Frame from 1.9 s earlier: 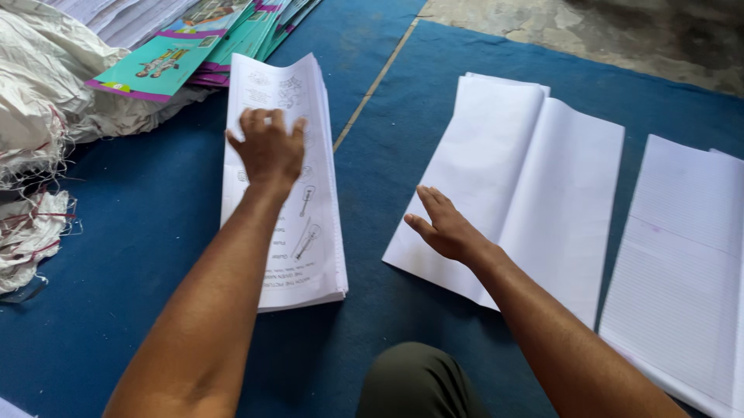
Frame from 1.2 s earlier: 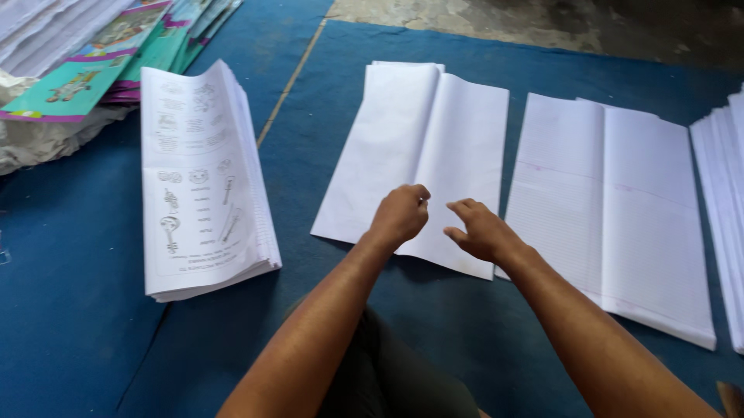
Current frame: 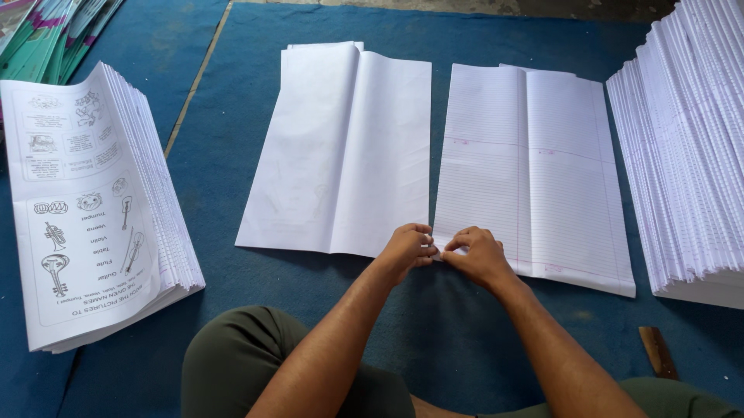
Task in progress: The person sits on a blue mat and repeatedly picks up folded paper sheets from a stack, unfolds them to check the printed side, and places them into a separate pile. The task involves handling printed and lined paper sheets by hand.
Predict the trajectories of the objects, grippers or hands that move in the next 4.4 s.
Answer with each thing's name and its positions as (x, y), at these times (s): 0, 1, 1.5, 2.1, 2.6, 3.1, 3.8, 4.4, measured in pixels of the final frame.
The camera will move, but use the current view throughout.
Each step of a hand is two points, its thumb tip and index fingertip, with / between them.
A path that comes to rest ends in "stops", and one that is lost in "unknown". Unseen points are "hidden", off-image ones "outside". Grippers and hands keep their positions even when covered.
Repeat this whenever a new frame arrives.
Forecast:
right hand: (442, 256)/(448, 252) (455, 231)/(463, 244) (474, 221)/(477, 232) (647, 168)/(654, 179) outside outside outside outside

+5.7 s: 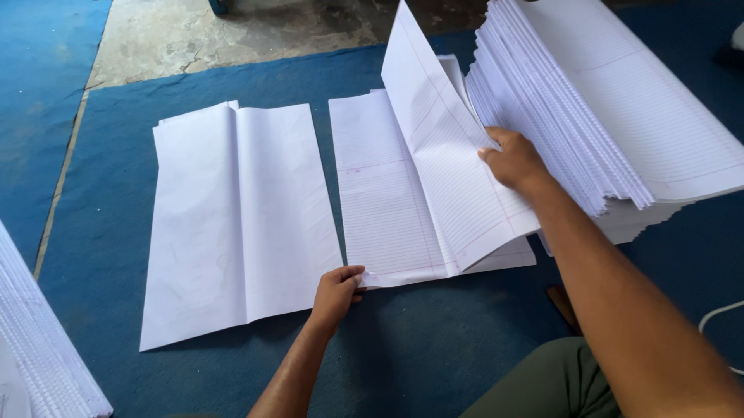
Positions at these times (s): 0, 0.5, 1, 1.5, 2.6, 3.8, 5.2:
lined paper sheet: (409, 186) (406, 186) (407, 187) (408, 186) (414, 184) (443, 176) (446, 182)
folded bundle of lined paper: (456, 151) (456, 162) (459, 163) (463, 162) (466, 167) (472, 153) hidden
left hand: (357, 278)/(362, 268) (354, 282)/(359, 273) (353, 283)/(359, 274) (354, 281)/(359, 273) (362, 265)/(368, 255) (495, 243)/(498, 221) (418, 242)/(419, 248)
right hand: (480, 151)/(487, 129) (486, 169)/(494, 153) (491, 169)/(498, 152) (496, 175)/(501, 159) (503, 183)/(509, 169) (490, 188)/(495, 184) (482, 210)/(491, 205)

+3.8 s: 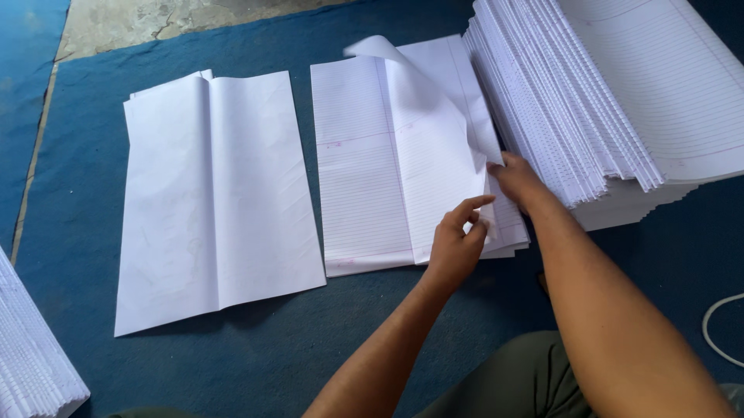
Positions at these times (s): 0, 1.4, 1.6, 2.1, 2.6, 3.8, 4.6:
lined paper sheet: (430, 151) (439, 155) (438, 156) (436, 152) (435, 154) (283, 180) (286, 182)
left hand: (484, 224)/(490, 199) (407, 221)/(409, 226) (419, 227)/(417, 231) (411, 225)/(410, 224) (411, 228)/(410, 230) (162, 274)/(164, 278) (171, 295)/(153, 298)
right hand: (486, 161)/(494, 155) (478, 185)/(490, 179) (476, 185)/(488, 182) (470, 182)/(481, 189) (465, 196)/(476, 194) (322, 223)/(322, 217) (325, 227)/(328, 218)

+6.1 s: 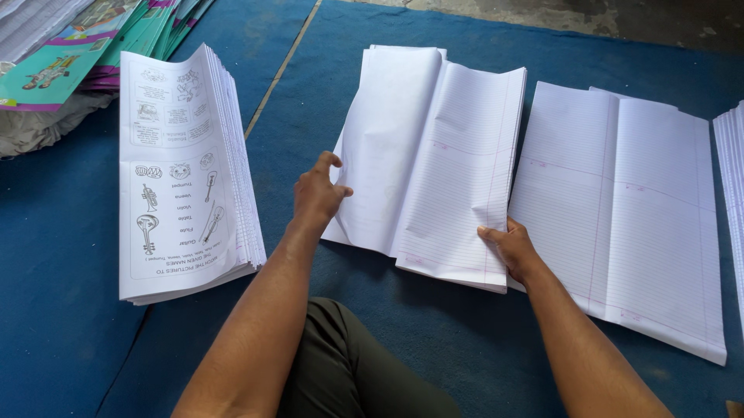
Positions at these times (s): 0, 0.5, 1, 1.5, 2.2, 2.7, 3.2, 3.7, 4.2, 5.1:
white sheet printed with pictures on one side: (409, 153) (411, 155) (412, 123) (467, 153) (470, 160) (467, 161) (460, 161) (461, 161) (471, 157) (496, 175)
left hand: (351, 192)/(339, 167) (345, 191)/(335, 189) (407, 169)/(396, 182) (457, 177)/(455, 190) (404, 216)/(405, 219) (409, 214)/(404, 219) (415, 216)/(408, 214) (417, 209)/(415, 210) (432, 209)/(427, 214) (455, 237)/(449, 244)
right hand: (480, 229)/(480, 220) (481, 229)/(481, 222) (484, 214)/(484, 209) (486, 215)/(482, 210) (496, 209)/(488, 207) (492, 210)/(483, 209) (477, 210)/(474, 210) (492, 196)/(490, 214) (500, 193)/(493, 199) (527, 203)/(531, 187)

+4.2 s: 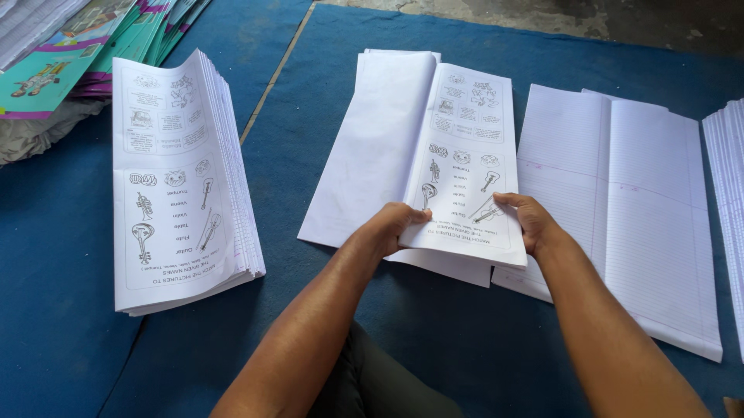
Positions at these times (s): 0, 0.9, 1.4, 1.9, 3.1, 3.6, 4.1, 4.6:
white sheet printed with pictures on one side: (467, 159) (493, 177) (502, 167) (518, 125) (589, 195) (592, 186) (570, 197) (561, 190)
left hand: (429, 212)/(424, 217) (453, 240)/(447, 247) (451, 201)/(454, 210) (461, 107)/(466, 109) (503, 212)/(507, 208) (498, 220)/(502, 225) (483, 237)/(490, 240) (475, 245)/(480, 241)
right hand: (496, 195)/(489, 201) (523, 204)/(527, 189) (540, 221)/(538, 199) (554, 221)/(553, 203) (602, 243)/(611, 224) (600, 250)/(603, 237) (579, 259)/(581, 245) (556, 268)/(553, 252)

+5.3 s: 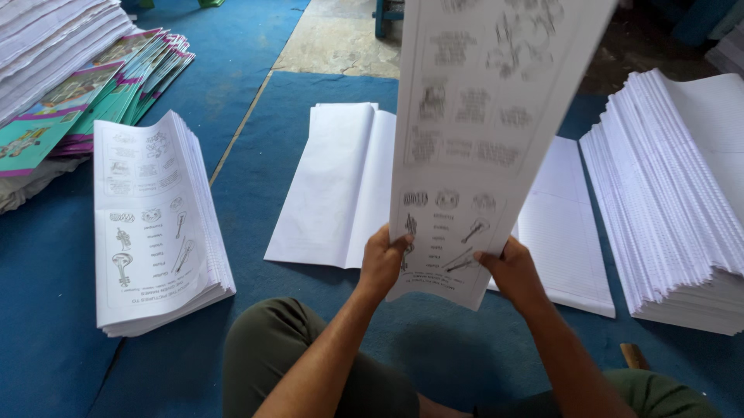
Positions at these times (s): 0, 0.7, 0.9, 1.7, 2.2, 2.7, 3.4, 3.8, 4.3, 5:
white sheet printed with pictures on one side: (459, 168) (326, 136) (273, 141) (141, 197) (148, 206) (156, 208) (147, 208) stops
left hand: (408, 235)/(413, 238) (307, 182)/(311, 182) (260, 185)/(262, 184) (139, 243)/(144, 240) (146, 250)/(141, 251) (149, 252)/(131, 257) (155, 229)/(107, 204) (248, 191)/(232, 171) (365, 220)/(353, 212) (430, 269)/(429, 260)
right hand: (477, 254)/(479, 247) (374, 190)/(372, 178) (329, 188)/(326, 177) (203, 235)/(212, 216) (211, 251)/(228, 228) (217, 254)/(248, 229) (251, 218)/(269, 229) (308, 219)/(322, 225) (391, 247)/(400, 241) (450, 285)/(459, 280)

